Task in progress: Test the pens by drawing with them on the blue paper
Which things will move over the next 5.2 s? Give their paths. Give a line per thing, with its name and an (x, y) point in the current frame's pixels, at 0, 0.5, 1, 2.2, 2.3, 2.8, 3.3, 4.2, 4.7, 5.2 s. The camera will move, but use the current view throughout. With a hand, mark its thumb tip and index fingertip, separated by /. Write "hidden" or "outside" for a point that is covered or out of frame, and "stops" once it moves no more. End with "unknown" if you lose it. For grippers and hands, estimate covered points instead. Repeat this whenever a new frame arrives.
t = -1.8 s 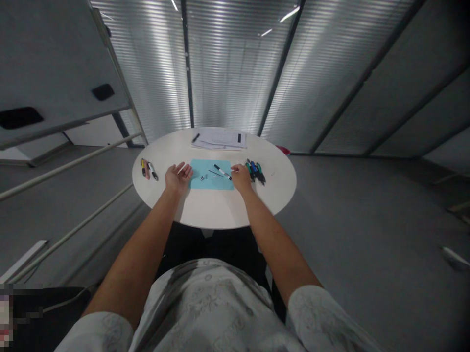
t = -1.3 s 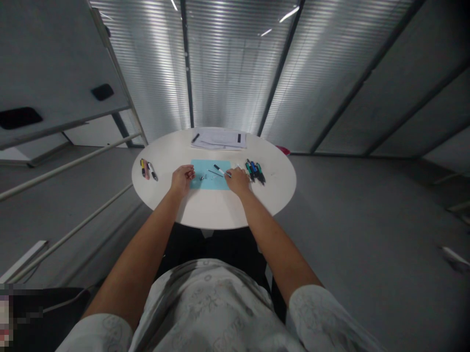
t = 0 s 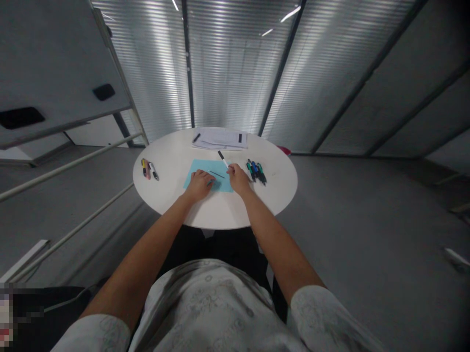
white pen with black grip: (225, 161) (216, 173) (216, 172) (219, 171) (218, 172) (217, 172) (215, 171) (219, 164) (233, 159) (225, 170)
left hand: (214, 183)/(216, 182) (204, 174)/(205, 171) (203, 173)/(205, 172) (203, 174)/(205, 174) (204, 175)/(206, 174) (205, 174)/(203, 169) (204, 173)/(204, 168) (198, 172)/(198, 170) stops
right hand: (230, 169)/(227, 168) (227, 172)/(221, 172) (228, 171)/(222, 171) (230, 170)/(224, 170) (230, 171)/(223, 170) (226, 170)/(221, 171) (225, 170)/(221, 171) (220, 168)/(219, 168) (231, 163)/(232, 163) (227, 174)/(226, 175)

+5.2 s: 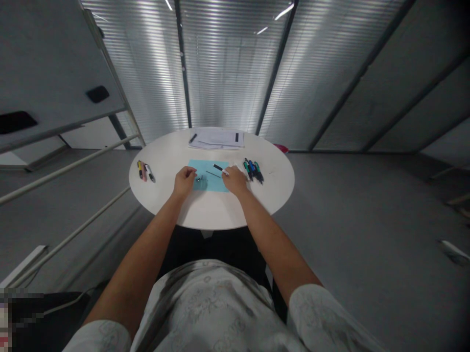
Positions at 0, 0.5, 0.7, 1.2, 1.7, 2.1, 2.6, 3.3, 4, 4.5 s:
white pen with black grip: (222, 170) (222, 173) (221, 169) (213, 173) (213, 175) (213, 175) (212, 175) (219, 169) stops
thin ink refill: (214, 174) (214, 174) (210, 168) (198, 169) (190, 168) (187, 167) (190, 168) (205, 155) hidden hidden
left hand: (195, 174)/(196, 172) (196, 174)/(196, 172) (199, 173)/(200, 173) (202, 172)/(201, 174) (193, 166)/(191, 169) (191, 165)/(188, 169) (192, 165)/(189, 169) (202, 175)/(201, 172) (206, 183)/(208, 183) (204, 179)/(205, 179)
right hand: (225, 173)/(223, 175) (222, 175)/(223, 176) (220, 172)/(220, 172) (211, 175)/(213, 177) (212, 174)/(215, 179) (213, 174)/(214, 179) (212, 175)/(213, 180) (219, 165)/(217, 173) (218, 167)/(217, 174) (217, 170)/(216, 176)

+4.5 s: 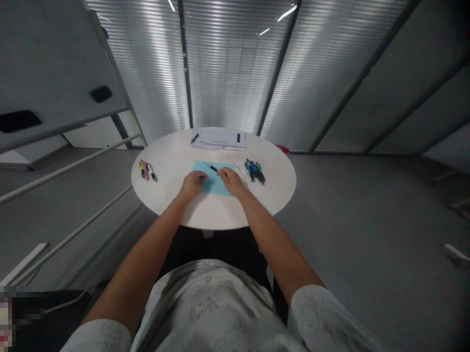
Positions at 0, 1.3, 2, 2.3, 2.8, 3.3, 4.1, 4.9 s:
left hand: (205, 179)/(206, 179) (198, 173)/(197, 171) (197, 174)/(198, 172) (197, 174)/(198, 172) (199, 174)/(198, 172) (199, 174)/(198, 173) (202, 174)/(200, 172) (201, 178)/(200, 171)
right hand: (218, 170)/(217, 176) (214, 177)/(216, 181) stops

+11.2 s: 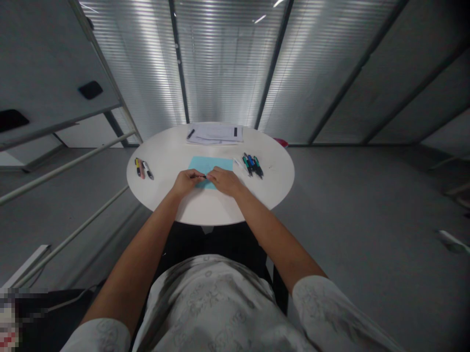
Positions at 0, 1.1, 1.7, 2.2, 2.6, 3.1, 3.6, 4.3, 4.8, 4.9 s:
left hand: (206, 179)/(203, 177) (204, 178)/(203, 175) (203, 175)/(201, 173) (201, 172)/(200, 170) (201, 172)/(200, 169) (198, 170)/(196, 169) stops

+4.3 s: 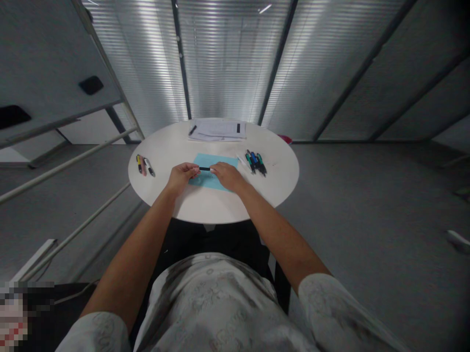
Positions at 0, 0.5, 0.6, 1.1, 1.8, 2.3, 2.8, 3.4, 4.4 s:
white pen with black grip: (210, 169) (210, 171) (210, 171) (210, 172) (211, 172) (210, 172) (218, 164) (235, 158) (233, 166)
right hand: (212, 171)/(209, 172) (212, 173)/(211, 174) (212, 173)/(210, 175) (211, 172)/(211, 174) (211, 172)/(213, 173) (212, 170)/(216, 175) (233, 148)/(218, 160) (248, 145)/(236, 160) (223, 161)/(225, 166)

